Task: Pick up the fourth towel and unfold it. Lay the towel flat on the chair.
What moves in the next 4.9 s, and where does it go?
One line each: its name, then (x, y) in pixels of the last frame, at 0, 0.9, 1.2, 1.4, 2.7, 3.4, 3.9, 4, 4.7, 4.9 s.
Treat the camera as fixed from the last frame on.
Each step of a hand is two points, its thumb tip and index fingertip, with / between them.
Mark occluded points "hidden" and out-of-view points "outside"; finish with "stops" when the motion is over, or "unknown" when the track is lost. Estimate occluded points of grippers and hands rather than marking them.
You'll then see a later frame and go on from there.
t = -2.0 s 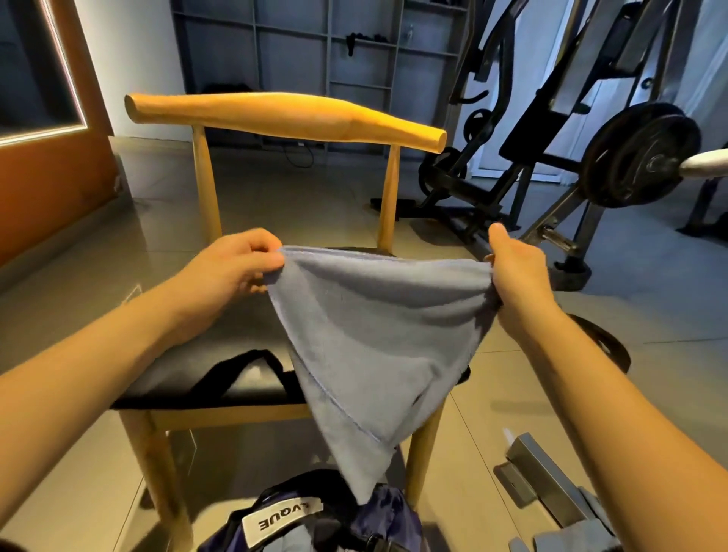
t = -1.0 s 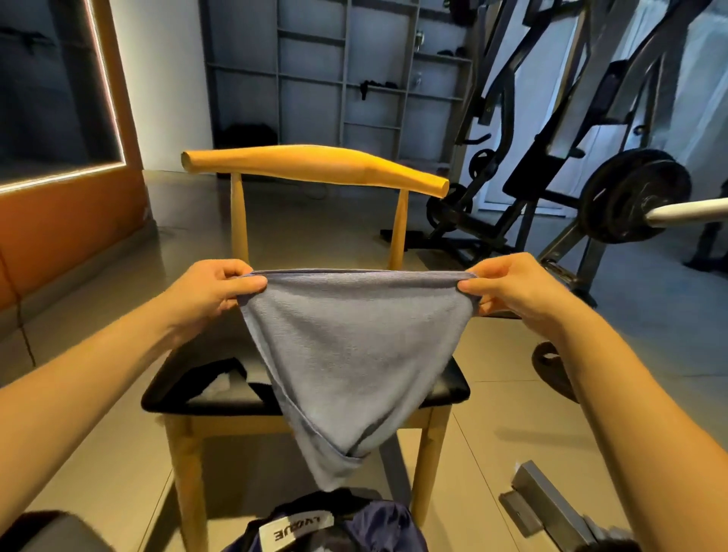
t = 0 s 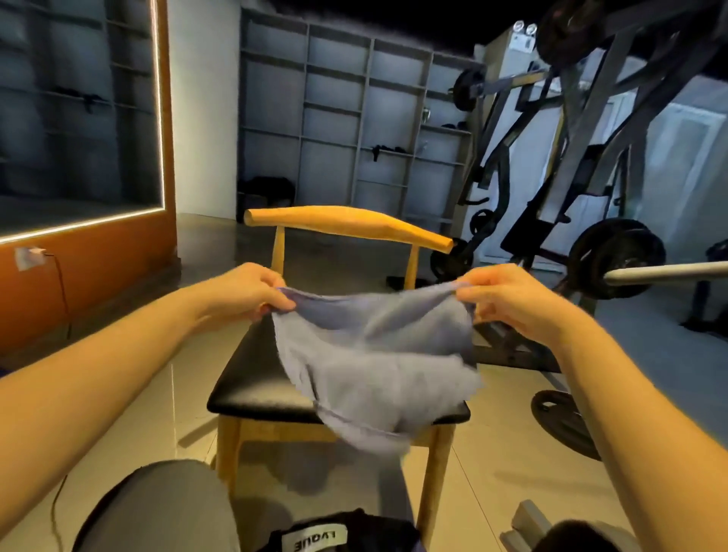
blue-grey towel: (375, 362) (351, 373) (340, 381) (340, 376) (350, 355) (342, 355) (351, 354) (358, 358) stops
left hand: (297, 306)/(288, 312) (299, 325)/(293, 322) (295, 323)/(291, 320) (298, 320)/(293, 319) (342, 343)/(339, 352) (326, 342)/(330, 347) (339, 340)/(339, 347) (349, 341)/(350, 347) (360, 348)/(356, 357) (359, 349)/(354, 359)
right hand: (462, 293)/(455, 299) (415, 307)/(416, 304) (403, 315)/(400, 314) (398, 317)/(395, 318) (371, 367)/(363, 364) (357, 356)/(349, 355) (394, 355)/(395, 356) (418, 365)/(416, 366) (401, 369)/(400, 366) (382, 366)/(384, 357)

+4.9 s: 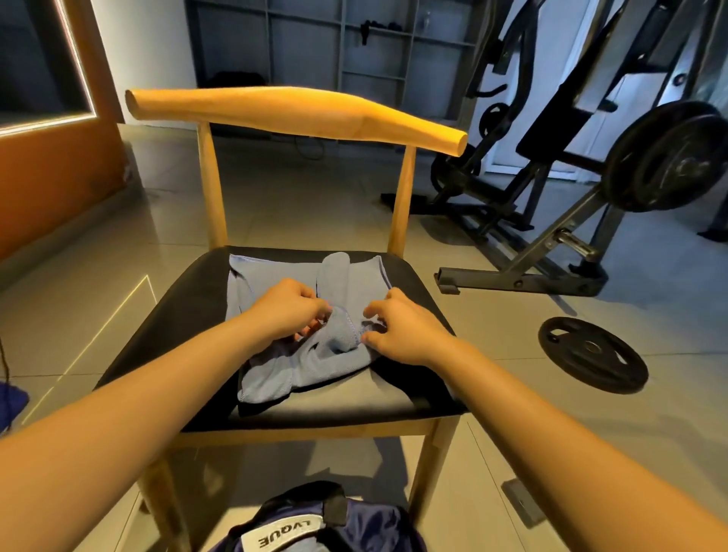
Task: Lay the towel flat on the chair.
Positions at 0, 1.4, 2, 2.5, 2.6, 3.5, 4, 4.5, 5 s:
blue-grey towel: (330, 322) (341, 330) (343, 331) (328, 329) (328, 330) (329, 335) (324, 341) (321, 333) (327, 357)
left hand: (325, 309)/(319, 323) (353, 271)/(344, 274) (376, 262)/(379, 264) (309, 348)/(282, 367) (318, 379)/(281, 390) (241, 351)/(249, 359) (229, 392)/(220, 402) (192, 365)/(198, 356) (213, 441)/(223, 428)
right hand: (360, 331)/(363, 316) (401, 363)/(416, 379) (419, 381)/(420, 391) (425, 387)/(426, 384) (422, 386)/(424, 384) (434, 381)/(432, 380) (441, 377)/(439, 374) (447, 364)/(444, 366) (460, 380)/(464, 378)

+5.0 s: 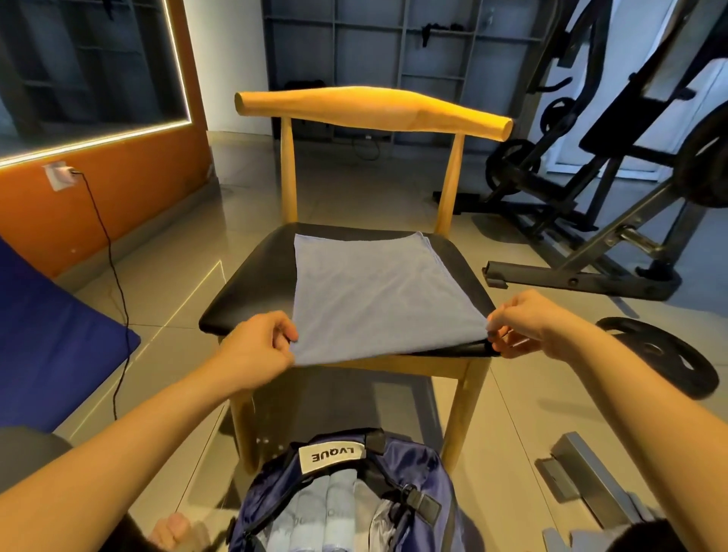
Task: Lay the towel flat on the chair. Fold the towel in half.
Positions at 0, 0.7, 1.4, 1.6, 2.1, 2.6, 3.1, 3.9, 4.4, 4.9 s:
blue-grey towel: (375, 298) (377, 296) (372, 262) (374, 225) (374, 194) (368, 204) (359, 277) (371, 288) stops
left hand: (287, 350)/(295, 340) (296, 323)/(290, 319) (270, 260)/(282, 248) (266, 169)/(276, 181) (292, 75)/(299, 82) (274, 180)/(279, 191) (258, 264)/(240, 279) (301, 246)/(299, 259) (310, 239)/(303, 246) (323, 267)/(302, 266)
right hand: (488, 330)/(492, 329) (493, 336)/(485, 337) (489, 249)/(484, 254) (498, 183)/(490, 188) (476, 87)/(474, 92) (463, 179)/(457, 194) (451, 259)/(454, 277) (439, 262)/(441, 269) (444, 259)/(445, 265) (434, 269)/(450, 268)

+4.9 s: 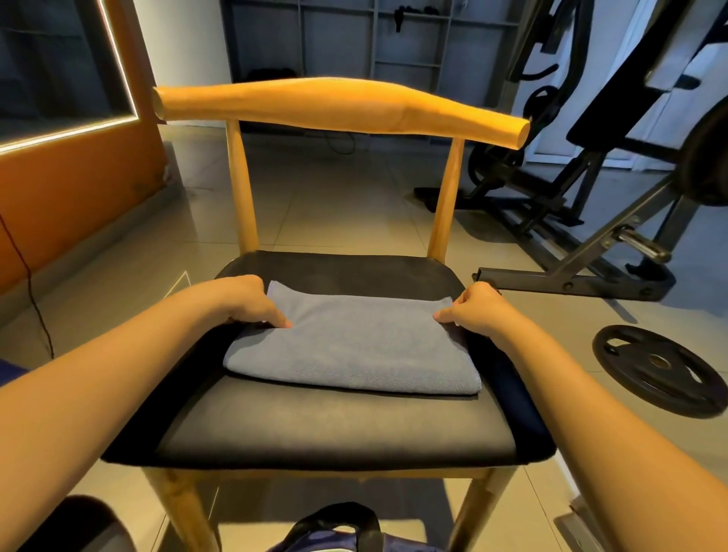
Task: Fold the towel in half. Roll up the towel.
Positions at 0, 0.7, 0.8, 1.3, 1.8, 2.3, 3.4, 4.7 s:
blue-grey towel: (357, 341) (355, 336) (367, 342) (352, 328) (355, 357) (335, 367) (334, 362) (339, 368)
left hand: (291, 323)/(262, 323) (283, 266)/(278, 241) (332, 282)/(330, 270) (416, 421)/(405, 402) (309, 429)/(304, 413) (305, 452)/(305, 441) (284, 399)/(292, 397) (300, 415)/(302, 385)
right hand: (436, 318)/(458, 319) (440, 335)/(442, 329) (443, 330)/(444, 326) (454, 339)/(461, 329) (432, 399)/(436, 390) (380, 466)/(375, 427) (384, 389)/(392, 390) (390, 409)/(389, 391)

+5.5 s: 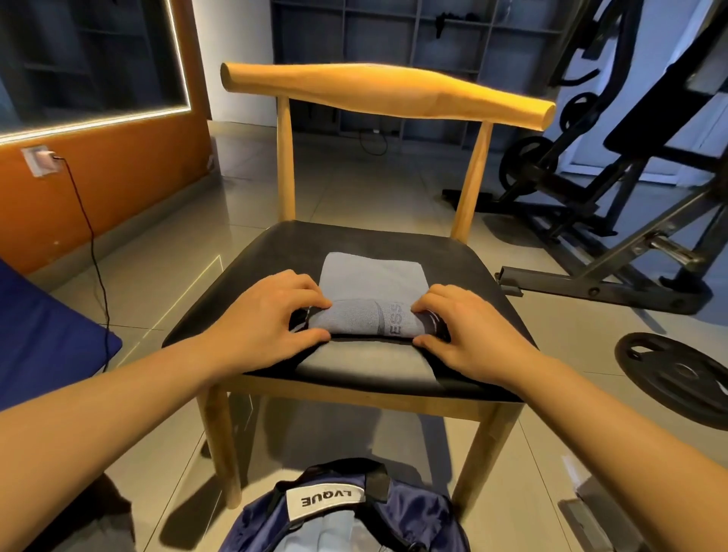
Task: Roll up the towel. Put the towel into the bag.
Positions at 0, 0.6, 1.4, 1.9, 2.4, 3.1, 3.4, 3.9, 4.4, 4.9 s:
blue-grey towel: (371, 303) (371, 303) (381, 311) (380, 309) (373, 297) (371, 302) (378, 294) (381, 478) outside (368, 528)
left hand: (333, 328)/(333, 306) (328, 287)/(330, 290) (346, 287)/(337, 298) (350, 305)/(337, 303) (357, 272)/(345, 283) (368, 292)/(346, 296) (369, 284)/(370, 278) (361, 427)/(368, 423) (363, 523)/(358, 492) (380, 449)/(372, 458)
right hand: (410, 336)/(412, 316) (415, 303)/(414, 302) (424, 294)/(429, 304) (411, 301)/(425, 319) (407, 287)/(402, 289) (415, 280)/(408, 292) (422, 272)/(413, 279) (360, 471)/(365, 446) outside (366, 549)/(378, 528)

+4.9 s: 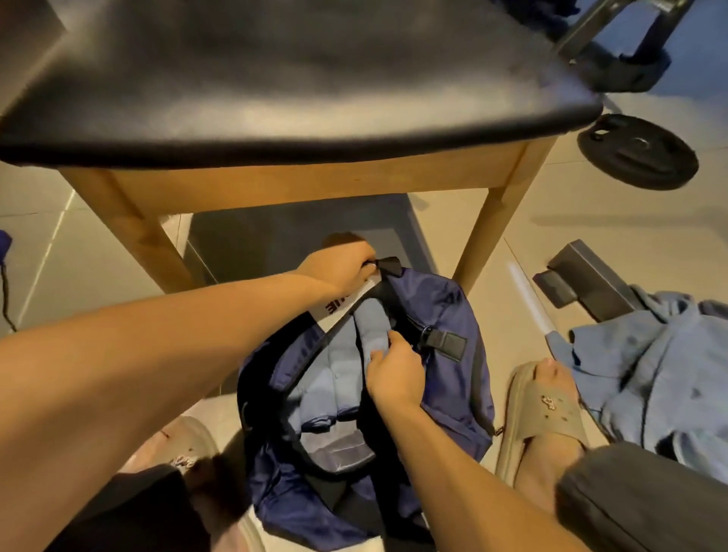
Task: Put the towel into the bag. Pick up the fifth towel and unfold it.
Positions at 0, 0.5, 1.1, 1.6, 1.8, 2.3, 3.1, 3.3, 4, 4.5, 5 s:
blue-grey towel: (374, 336) (365, 345) (360, 343) (375, 367) (375, 367) hidden hidden hidden hidden hidden hidden
blue-grey towel: hidden hidden hidden hidden hidden (683, 404) (696, 314) (706, 232) (615, 205) (517, 122) outside
left hand: (373, 261)/(366, 274) (380, 284)/(364, 290) (375, 289)/(369, 284) (459, 291)/(451, 287) (556, 320)/(548, 314) (681, 419)/(655, 401) outside outside outside/(636, 19) outside unknown
right hand: (377, 351)/(384, 334) (366, 361)/(363, 348) (362, 361)/(362, 343) (506, 346)/(489, 352) (587, 354)/(578, 368) (712, 444)/(708, 412) outside/(722, 258) outside outside/(669, 155) outside outside

